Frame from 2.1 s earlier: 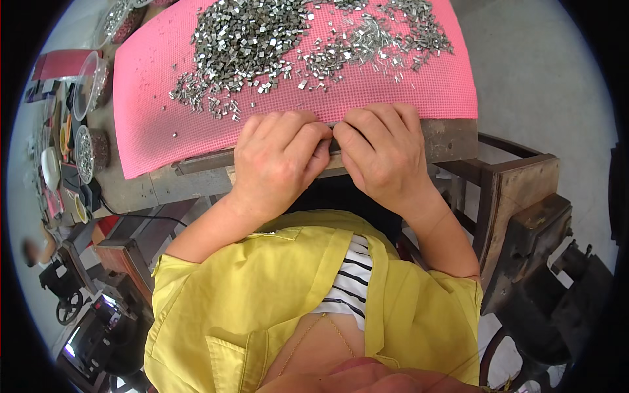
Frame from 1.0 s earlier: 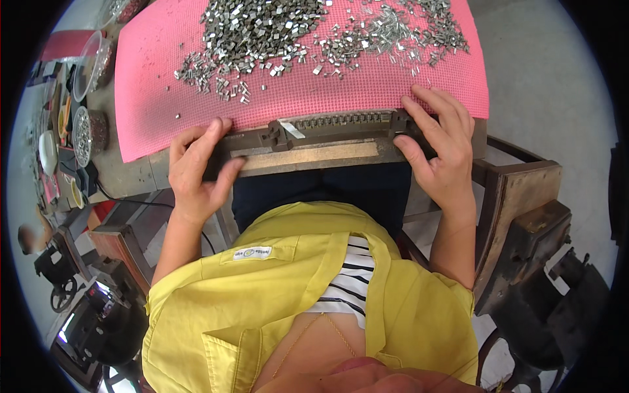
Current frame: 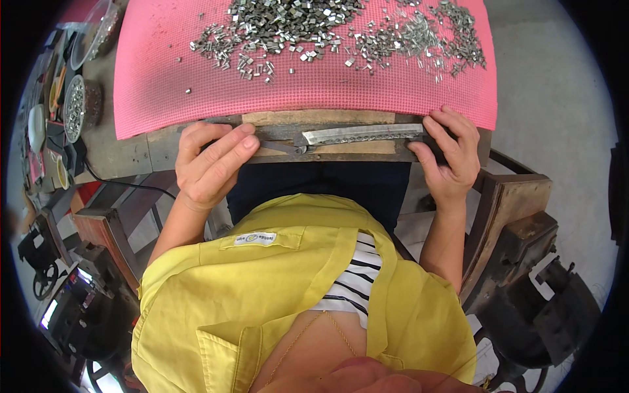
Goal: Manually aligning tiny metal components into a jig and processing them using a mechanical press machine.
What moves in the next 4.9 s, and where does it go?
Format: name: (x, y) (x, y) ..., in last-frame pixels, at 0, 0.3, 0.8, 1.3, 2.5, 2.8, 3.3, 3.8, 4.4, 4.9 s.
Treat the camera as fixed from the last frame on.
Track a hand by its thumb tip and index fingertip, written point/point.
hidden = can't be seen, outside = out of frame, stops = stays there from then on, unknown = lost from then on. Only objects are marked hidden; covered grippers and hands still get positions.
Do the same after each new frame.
hinged dark metal jig: (324, 139) (324, 126) (318, 120) (310, 123) (309, 123) (308, 122) (318, 130) (319, 134) (288, 124) (298, 123)
left hand: (247, 142)/(255, 133) (247, 137)/(251, 121) (248, 129)/(251, 112) (251, 132)/(255, 111) (244, 136)/(259, 112) (244, 137)/(260, 112) (243, 148)/(254, 129) (242, 149)/(252, 145) (230, 137)/(227, 115) (264, 81)/(261, 74)
right hand: (408, 143)/(424, 118) (410, 140)/(425, 111) (365, 164)/(356, 156) (348, 163)/(341, 153) (344, 124)/(342, 118) (350, 126)/(345, 114) (407, 143)/(422, 117) (399, 147)/(416, 125) (383, 133)/(391, 102) (348, 104)/(326, 75)

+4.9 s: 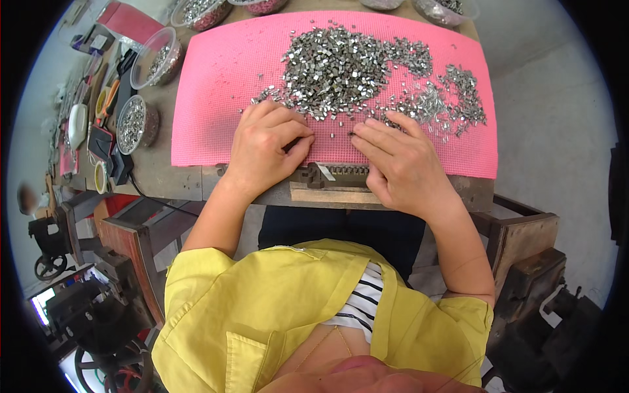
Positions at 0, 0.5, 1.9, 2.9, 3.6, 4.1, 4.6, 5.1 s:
left hand: (308, 139)/(307, 133) (328, 137)/(328, 130) (331, 139)/(333, 130) (328, 176)/(334, 168) (324, 176)/(331, 160) (342, 141)/(341, 133) (339, 134)/(338, 129) (338, 137)/(338, 130)
right hand: (374, 162)/(357, 138) (392, 154)/(389, 143) (380, 143)/(378, 135) (350, 183)/(350, 163) (365, 181)/(363, 167) (381, 154)/(377, 144) (375, 153)/(367, 144) (372, 151)/(368, 140)

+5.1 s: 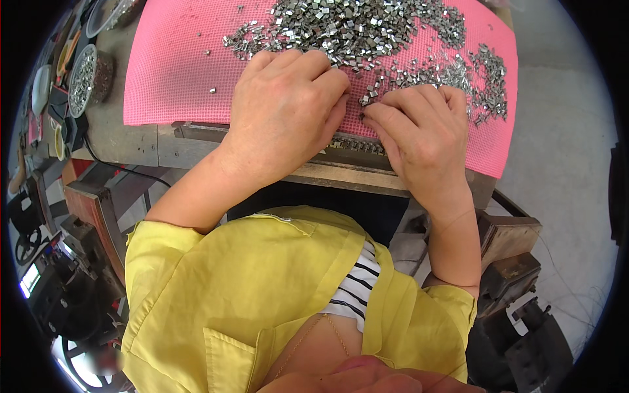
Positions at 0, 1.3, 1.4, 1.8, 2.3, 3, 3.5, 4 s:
tiny square metal link: (363, 116) (360, 145) (359, 145) (357, 145) (363, 147) hidden hidden hidden
left hand: (335, 95)/(338, 88) (343, 109)/(352, 102) (343, 107)/(353, 101) (336, 140)/(341, 133) (335, 145)/(352, 135) (336, 142)/(349, 131) (343, 109)/(356, 94) (350, 98)/(353, 90)
right hand: (376, 120)/(375, 107) (367, 152)/(372, 143) (366, 152)/(371, 142) (364, 154)/(369, 143) (372, 156)/(376, 146) (370, 153)/(374, 140) (390, 138)/(394, 131) (382, 109)/(383, 98)

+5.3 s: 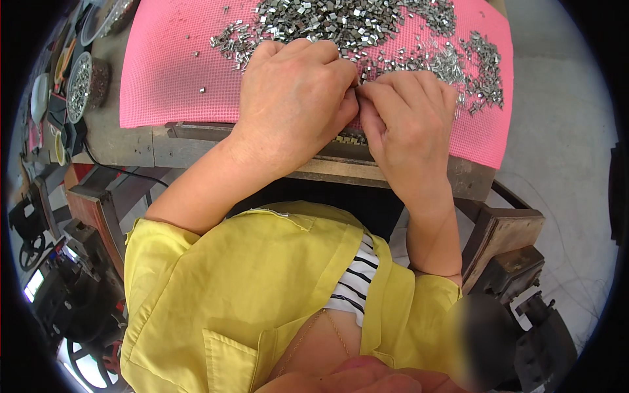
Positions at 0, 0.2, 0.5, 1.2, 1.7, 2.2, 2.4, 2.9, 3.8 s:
tiny square metal link: hidden (379, 95) (379, 146) hidden hidden hidden hidden hidden hidden
left hand: (340, 87)/(342, 80) (333, 97)/(341, 85) (337, 141)/(348, 135) (341, 144)/(358, 135) (313, 103)/(313, 86) (330, 99)/(328, 91) (325, 98)/(330, 92) (324, 98)/(329, 88) (329, 102)/(330, 95)
right hand: (371, 100)/(368, 90) (389, 106)/(394, 97) (386, 148)/(394, 140) (383, 151)/(382, 138) (393, 119)/(396, 110) (377, 92)/(381, 83) (377, 90)/(380, 84) (381, 93)/(378, 85) (408, 119)/(413, 112)

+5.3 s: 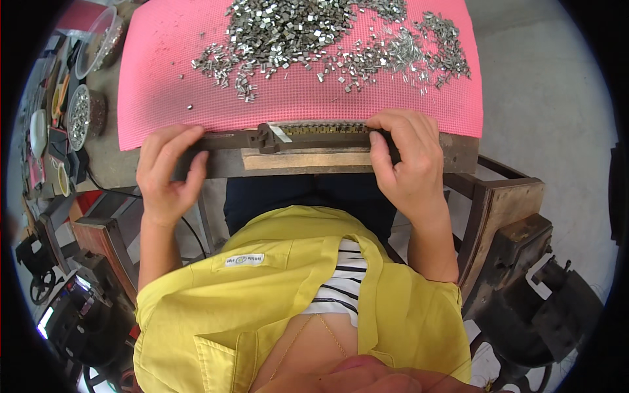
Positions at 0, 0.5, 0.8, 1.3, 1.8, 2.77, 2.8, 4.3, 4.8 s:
hinged dark metal jig: (290, 138) (291, 144) (368, 136) (349, 138) (324, 140) stops
tiny narrow silver piece: hidden hidden hidden hidden hidden (438, 82) (437, 83) (364, 138) (365, 139)
left hand: (197, 151)/(196, 128) (193, 195)/(146, 200) (344, 157)/(395, 144) (326, 150)/(357, 112) (332, 61)/(342, 42) (300, 112)/(306, 110) (299, 112)/(306, 110) (327, 135)/(335, 128) (325, 137)/(333, 131)
right hand: (375, 135)/(374, 124) (370, 141)/(379, 116) (375, 146)/(404, 115) (371, 172)/(385, 149) (404, 156)/(409, 160) (442, 83)/(443, 76) (442, 84)/(444, 77) (374, 141)/(376, 132) (377, 144)/(377, 132)

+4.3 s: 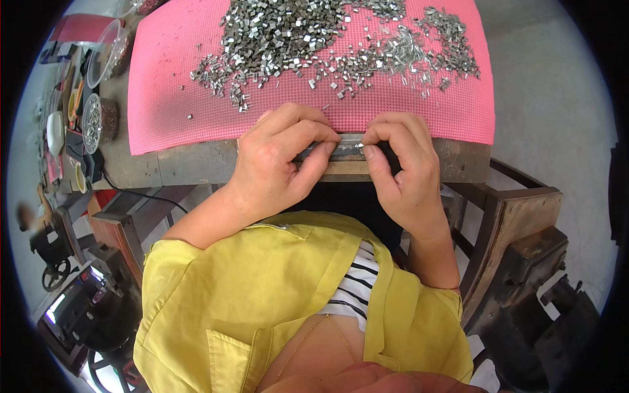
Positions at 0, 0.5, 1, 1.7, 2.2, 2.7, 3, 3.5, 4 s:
left hand: (321, 142)/(328, 136) (320, 144)/(326, 139) (322, 145)/(328, 139) (318, 105)/(331, 85) (328, 58)/(331, 51) (325, 56)/(321, 45) (322, 66)/(319, 54) (293, 95)/(302, 88) (308, 97)/(303, 91)
right hand: (372, 148)/(372, 139) (375, 151)/(372, 139) (374, 152)/(372, 141) (376, 145)/(374, 133) (363, 42)/(362, 34) (388, 56)/(396, 52) (402, 102)/(404, 95) (400, 127)/(399, 117) (384, 142)/(384, 135)

